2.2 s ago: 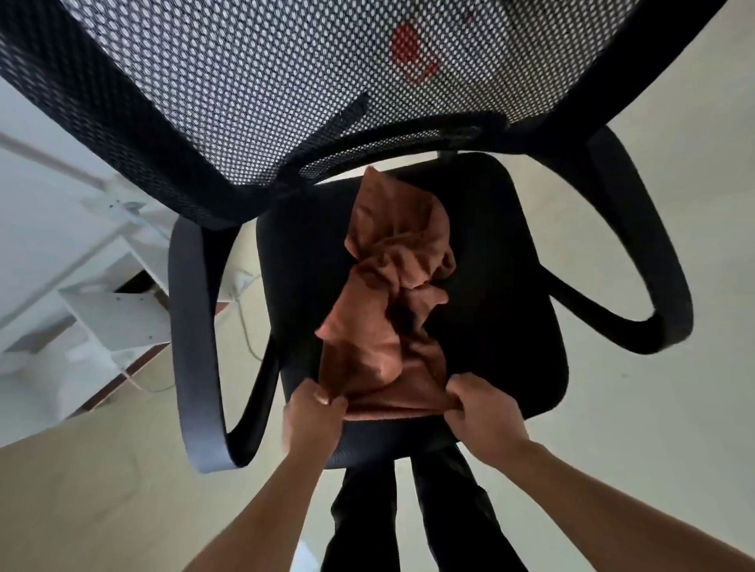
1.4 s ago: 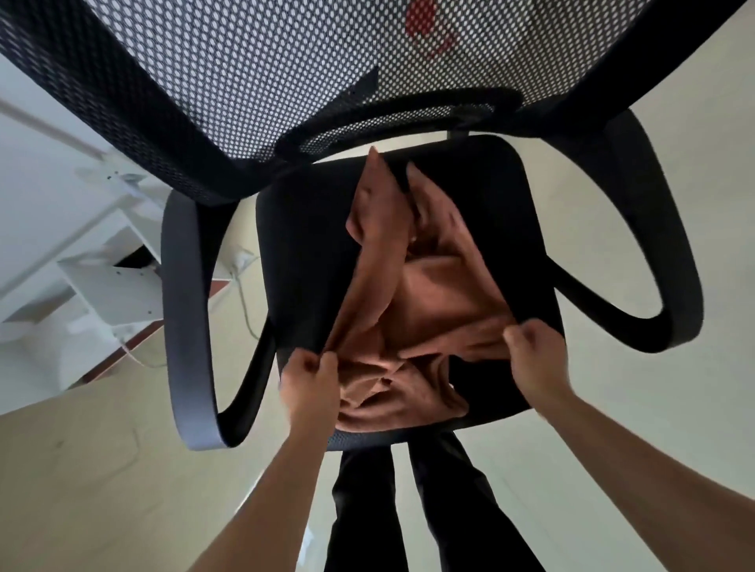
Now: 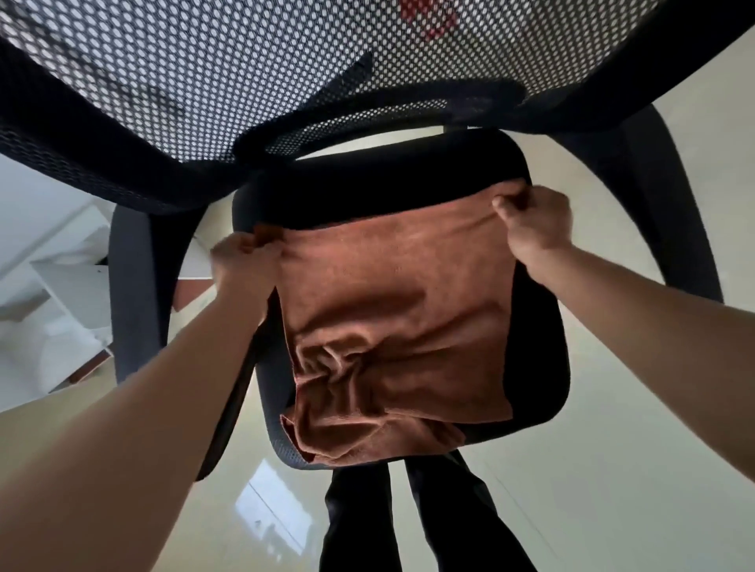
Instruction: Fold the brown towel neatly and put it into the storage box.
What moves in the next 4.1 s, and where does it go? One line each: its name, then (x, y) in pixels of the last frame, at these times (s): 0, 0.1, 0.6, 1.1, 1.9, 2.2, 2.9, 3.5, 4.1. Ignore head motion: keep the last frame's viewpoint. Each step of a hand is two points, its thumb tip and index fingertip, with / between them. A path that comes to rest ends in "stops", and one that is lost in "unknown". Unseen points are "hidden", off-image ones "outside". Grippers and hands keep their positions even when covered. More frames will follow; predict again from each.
brown towel: (395, 324) (396, 310) (388, 297) (398, 307) (391, 308) (389, 307) (397, 302) (404, 305) (419, 480)
left hand: (281, 248)/(273, 248) (277, 219)/(266, 224) (285, 233)/(275, 252) (314, 386)/(296, 413) (296, 308)/(291, 325) (324, 396)/(327, 410) (281, 308)/(281, 325) (338, 433)/(327, 465) outside
right hand: (495, 196)/(504, 212) (492, 168)/(501, 183) (482, 180)/(499, 191) (534, 356)/(537, 361) (506, 271)/(509, 278) (484, 380)/(491, 394) (516, 274)/(517, 297) (521, 366)/(519, 370) (519, 535)/(517, 514)

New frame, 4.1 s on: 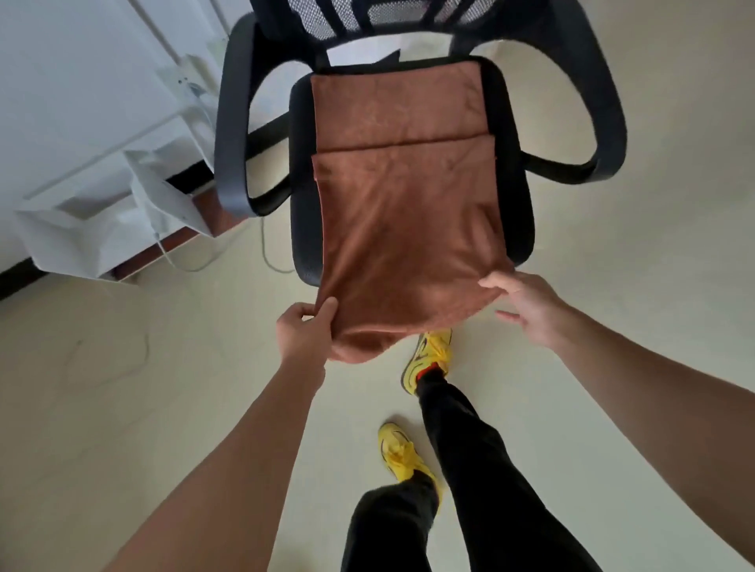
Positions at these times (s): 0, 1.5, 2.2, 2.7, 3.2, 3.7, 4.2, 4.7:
brown towel: (407, 206) (418, 235) (413, 180) (406, 189) (425, 207) (435, 316) (439, 315) (437, 204)
left hand: (332, 295)/(329, 311) (330, 400)/(324, 397) (410, 307)/(408, 305) (470, 303)/(462, 307) (393, 358)/(400, 344) (329, 507)/(346, 481) (315, 455)/(324, 439) (286, 184)/(293, 175)
right hand: (479, 280)/(480, 278) (534, 351)/(549, 346) (496, 184)/(488, 156) (483, 201)/(482, 186) (544, 252)/(548, 257) (545, 471)/(548, 471) (568, 415)/(566, 405) (577, 161)/(574, 174)

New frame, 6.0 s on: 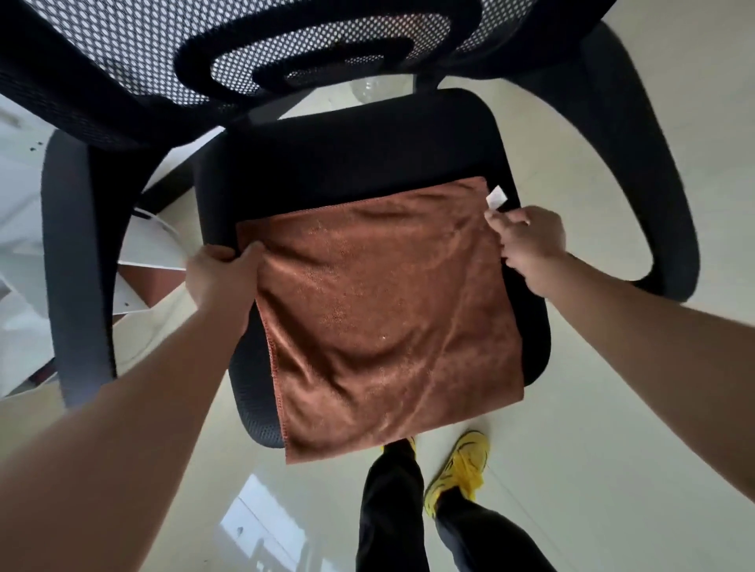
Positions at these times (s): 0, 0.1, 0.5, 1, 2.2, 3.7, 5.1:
brown towel: (383, 316) (381, 313) (385, 317) (400, 338) (401, 366) (412, 394) (380, 314)
left hand: (263, 241)/(245, 254) (269, 277)/(248, 287) (308, 444)/(299, 449) (279, 450)/(272, 459) (284, 500)/(280, 496) (274, 511)/(268, 520) (314, 308)/(320, 297)
right hand: (480, 204)/(495, 230) (496, 249)/(503, 270) (507, 393)/(515, 395) (549, 359)/(548, 364) (538, 408)/(542, 400) (586, 420)/(576, 413) (438, 245)/(428, 241)

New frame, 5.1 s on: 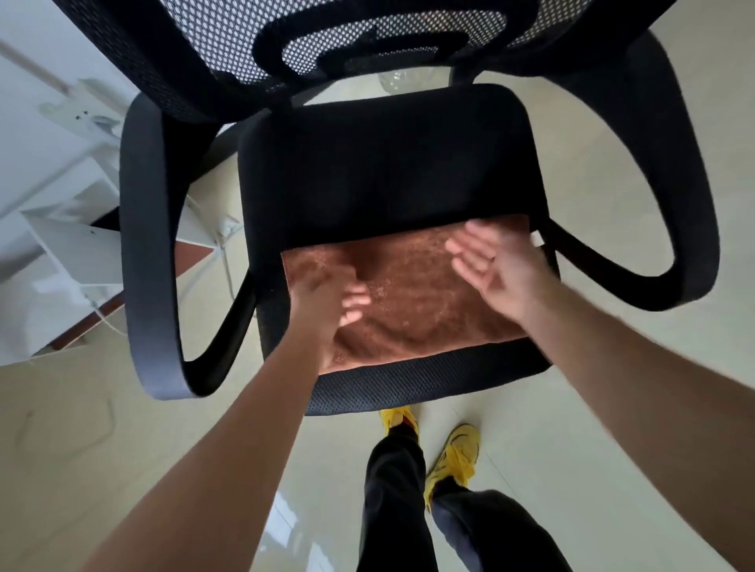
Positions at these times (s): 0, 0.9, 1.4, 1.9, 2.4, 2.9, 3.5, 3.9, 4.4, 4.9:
brown towel: (410, 295) (422, 290) (425, 289) (357, 310) (341, 314) (351, 305) (360, 305) (436, 289) (439, 313) (424, 321)
left hand: (349, 285)/(355, 276) (440, 348)/(424, 243) (444, 334)/(417, 237) (261, 381)/(268, 358) (270, 373)/(278, 362) (335, 379)/(342, 360) (348, 263)/(359, 243) (410, 271)/(430, 198) (393, 283)/(410, 261) (358, 331)/(373, 316)
right hand: (470, 233)/(461, 229) (498, 264)/(523, 258) (507, 262)/(514, 258) (349, 279)/(362, 257) (329, 259)/(328, 260) (381, 240)/(378, 246) (382, 346)/(411, 333) (486, 287)/(495, 269) (495, 319)/(498, 289) (455, 383)/(463, 352)

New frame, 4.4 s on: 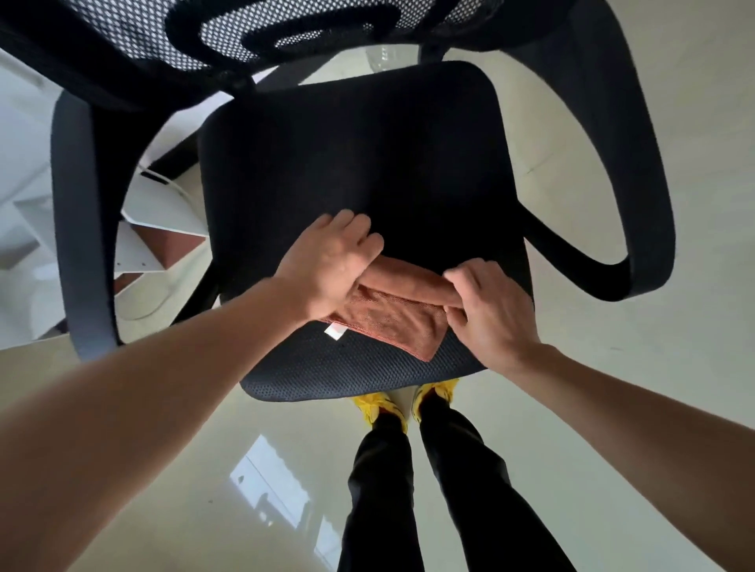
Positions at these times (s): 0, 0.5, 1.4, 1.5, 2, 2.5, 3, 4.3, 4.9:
brown towel: (392, 302) (379, 311) (378, 304) (377, 303) (369, 342) (583, 520) outside hidden hidden
left hand: (344, 271)/(360, 249) (314, 319)/(327, 305) (361, 322)/(365, 289) (360, 318)/(361, 286) (346, 333)/(365, 293) (492, 505)/(511, 464) outside unknown
right hand: (452, 308)/(454, 278) (411, 372)/(418, 342) (385, 355)/(410, 326) (376, 348)/(403, 326) (373, 361)/(399, 331) (619, 555)/(632, 498) outside unknown

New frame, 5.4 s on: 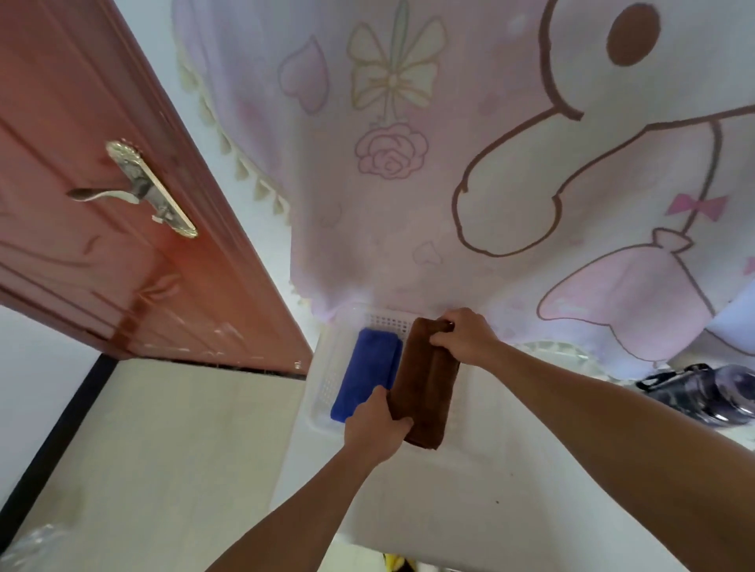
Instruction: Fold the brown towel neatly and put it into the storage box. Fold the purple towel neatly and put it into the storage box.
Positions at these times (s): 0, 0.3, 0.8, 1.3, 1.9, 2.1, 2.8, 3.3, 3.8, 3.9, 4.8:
brown towel: (425, 382) (413, 386) (414, 384) (410, 390) (423, 398) (423, 398) hidden hidden hidden hidden hidden
left hand: (411, 414)/(396, 400) (400, 411)/(385, 395) (410, 415)/(406, 419) (413, 429)/(405, 432) outside outside unknown
right hand: (429, 338)/(436, 332) (415, 350)/(424, 338) (418, 350)/(410, 342) (418, 360)/(400, 350) (280, 560)/(258, 549) outside unknown

